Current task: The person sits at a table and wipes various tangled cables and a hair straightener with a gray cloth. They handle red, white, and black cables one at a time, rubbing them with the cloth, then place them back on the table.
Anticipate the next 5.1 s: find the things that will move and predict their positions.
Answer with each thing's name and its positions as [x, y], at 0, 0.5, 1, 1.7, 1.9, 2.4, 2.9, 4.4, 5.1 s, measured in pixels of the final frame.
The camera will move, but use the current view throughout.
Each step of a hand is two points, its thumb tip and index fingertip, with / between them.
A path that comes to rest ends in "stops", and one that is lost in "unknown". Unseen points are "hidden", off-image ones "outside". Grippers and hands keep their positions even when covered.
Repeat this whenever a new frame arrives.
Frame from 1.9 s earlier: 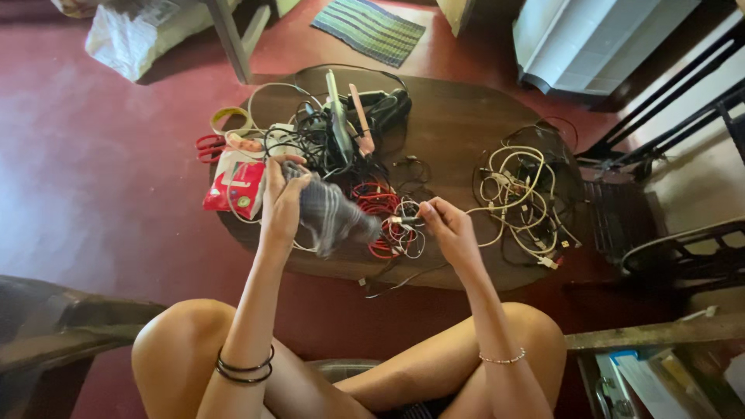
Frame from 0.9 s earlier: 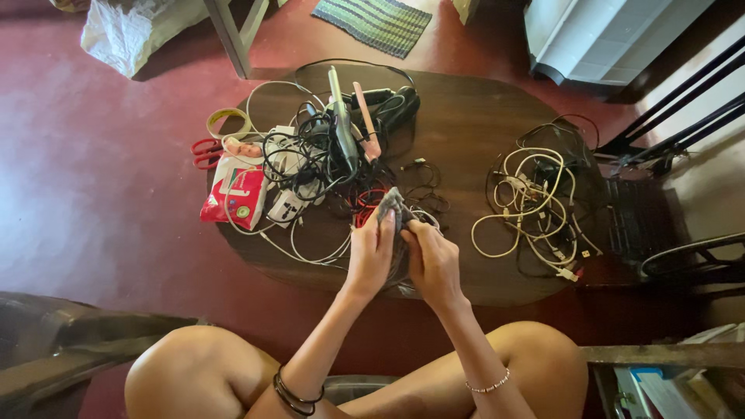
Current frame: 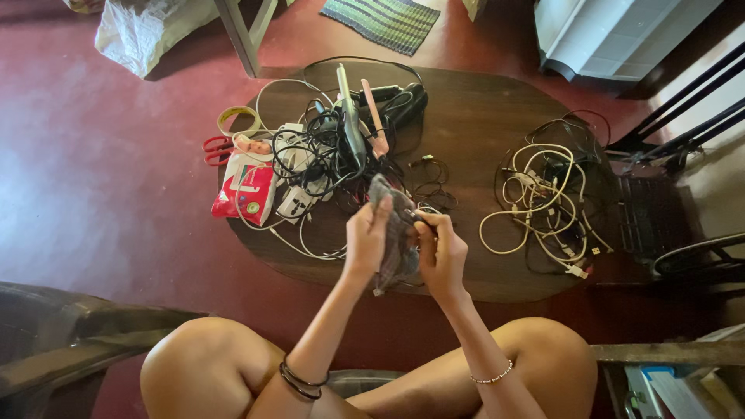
gray plaid cloth: [396, 233] [380, 216] [381, 235] [399, 242] [397, 237] [450, 201] [414, 231] [437, 243] [453, 246]
flat black USB cable: [416, 221] [416, 221] [407, 219] [405, 210] [407, 210] [398, 213] [400, 213] [390, 195] [391, 194]
left hand: [387, 199]/[398, 219] [359, 188]/[381, 189] [367, 189]/[388, 197] [385, 194]/[398, 187] [383, 192]/[401, 185] [391, 197]/[395, 188] [405, 206]/[405, 202] [366, 185]/[367, 187] [348, 179]/[349, 180]
right hand: [418, 221]/[416, 215] [411, 226]/[417, 217] [406, 227]/[409, 216] [427, 208]/[412, 202] [411, 218]/[399, 215] [468, 197]/[464, 201] [420, 208]/[412, 203] [440, 202]/[432, 196] [446, 201]/[445, 210]

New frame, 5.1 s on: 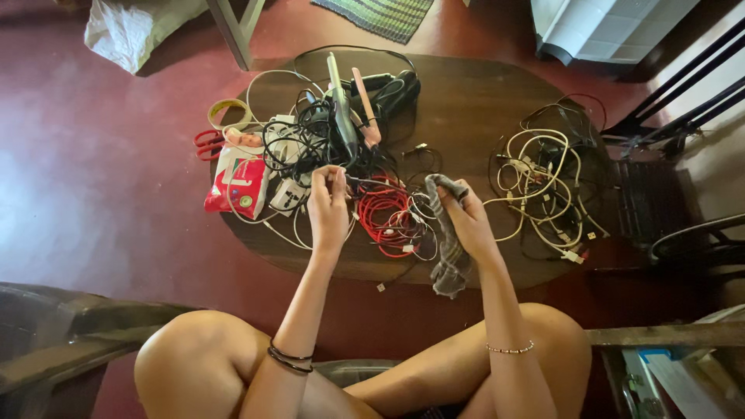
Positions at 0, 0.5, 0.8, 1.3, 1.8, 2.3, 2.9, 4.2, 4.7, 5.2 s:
gray plaid cloth: [448, 236] [446, 237] [449, 225] [436, 227] [436, 215] [434, 214] [445, 234] [477, 213] [432, 225] [471, 217]
flat black USB cable: [384, 186] [419, 210] [411, 200] [413, 206] [422, 211] [420, 210] [416, 206] [441, 207] [415, 222] [419, 208]
left hand: [340, 172]/[342, 173] [419, 214]/[404, 218] [387, 193]/[374, 202] [405, 208]/[393, 212] [426, 218]/[412, 217] [419, 219]/[413, 216] [401, 197]/[399, 197] [404, 207]/[390, 219] [419, 227]/[408, 230] [370, 202]/[355, 219]
right hand: [440, 192]/[439, 200] [431, 190]/[429, 201] [448, 184]/[451, 199] [435, 194]/[431, 205] [431, 196]/[445, 199] [441, 190]/[441, 197] [435, 226]/[425, 201] [485, 176]/[481, 188] [428, 197]/[429, 207] [481, 184]/[477, 198]

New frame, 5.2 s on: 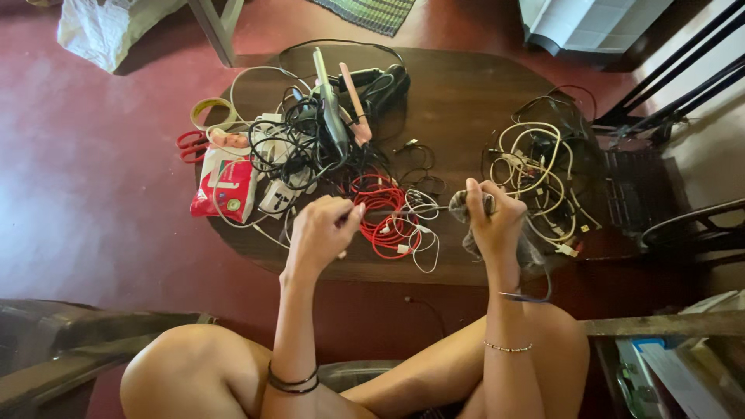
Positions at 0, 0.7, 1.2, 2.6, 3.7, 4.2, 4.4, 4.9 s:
gray plaid cloth: [466, 215] [478, 216] [436, 218] [422, 245] [445, 238] [463, 229] [450, 232] [438, 235]
flat black USB cable: [413, 208] [428, 202] [415, 221] [405, 226] [418, 225] [404, 216] [422, 226] [417, 237]
left hand: [362, 204]/[347, 221] [389, 212]/[380, 213] [411, 222]/[397, 224] [393, 238]/[391, 238] [400, 238]/[396, 241] [367, 233]/[360, 238] [393, 246]/[393, 221] [410, 242]/[405, 241]
right hand: [475, 182]/[471, 196] [485, 176]/[478, 193] [434, 190]/[435, 204] [419, 204]/[423, 216] [442, 195]/[445, 207] [474, 190]/[471, 206] [457, 192]/[451, 204] [468, 172]/[447, 189]

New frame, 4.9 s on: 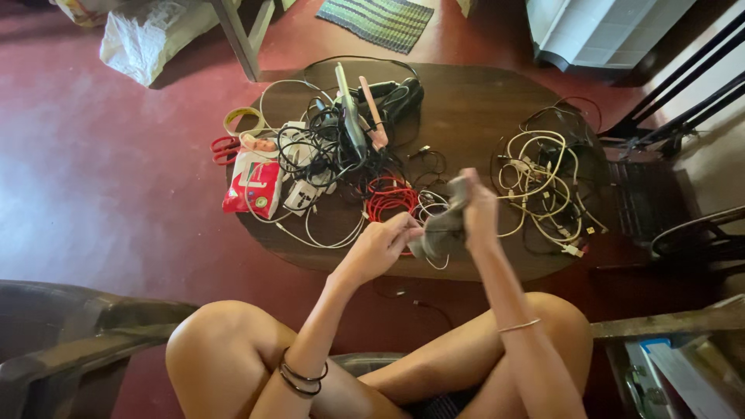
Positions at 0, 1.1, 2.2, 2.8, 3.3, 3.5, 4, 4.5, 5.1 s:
gray plaid cloth: [442, 223] [419, 221] [434, 176] stops
flat black USB cable: [424, 229] [368, 251] [387, 273] [365, 244] [358, 204] [400, 271] [563, 114] hidden hidden
left hand: [417, 231]/[412, 231] [378, 198]/[381, 207] [303, 177]/[319, 180] [356, 184]/[362, 191] [351, 185]/[363, 190] [437, 223]/[430, 212] [445, 256]/[449, 260] [434, 267]/[430, 262] [381, 261]/[378, 252]
right hand: [472, 171]/[453, 187] [441, 198]/[433, 184] [414, 225]/[418, 236] [409, 249]/[397, 211] [438, 225]/[423, 187] [410, 259]/[416, 180] [590, 122]/[585, 130] [552, 106]/[630, 56] [446, 183]/[445, 141]

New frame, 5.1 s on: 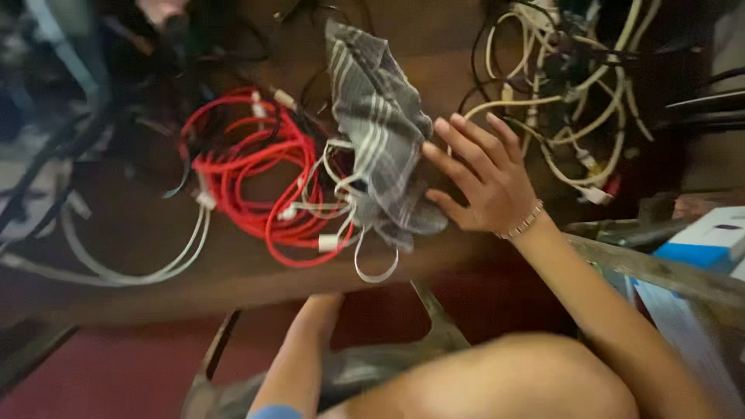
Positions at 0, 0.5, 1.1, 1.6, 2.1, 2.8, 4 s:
gray plaid cloth: [380, 134] [380, 134] [418, 165] [422, 208] [393, 227] [387, 214] [402, 219]
short black cable: hidden hidden [369, 294] [369, 212] [378, 214] [370, 206] [372, 200]
left hand: [359, 259]/[355, 249] [362, 288]/[359, 281] [374, 296]/[370, 297] [375, 196]/[380, 207] [381, 220]/[389, 202] [372, 208]/[372, 199] [368, 203]/[371, 198]
right hand: [429, 187]/[427, 143] [484, 211]/[491, 175] [437, 199]/[436, 187] [441, 202]/[439, 206] [406, 204]/[398, 198] [405, 185]/[392, 176] [430, 176]/[415, 174]

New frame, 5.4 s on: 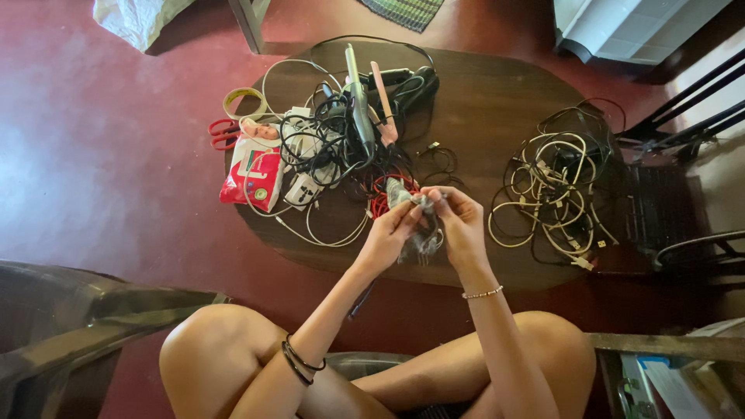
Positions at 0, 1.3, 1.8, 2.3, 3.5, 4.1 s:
gray plaid cloth: [417, 223] [401, 237] [412, 251] [418, 245] [428, 246] [435, 248]
short black cable: [370, 289] [428, 229] [412, 200] [413, 195] [426, 207] [423, 209]
left hand: [417, 213]/[425, 212] [406, 191]/[413, 186] [396, 183]/[400, 183] [389, 176]/[388, 178] [422, 212]/[416, 212] [417, 212]/[411, 212]
right hand: [436, 194]/[425, 192] [445, 191]/[422, 194] [422, 206]/[415, 207] [432, 206]/[427, 208] [433, 208]/[433, 207] [429, 211]/[427, 206]

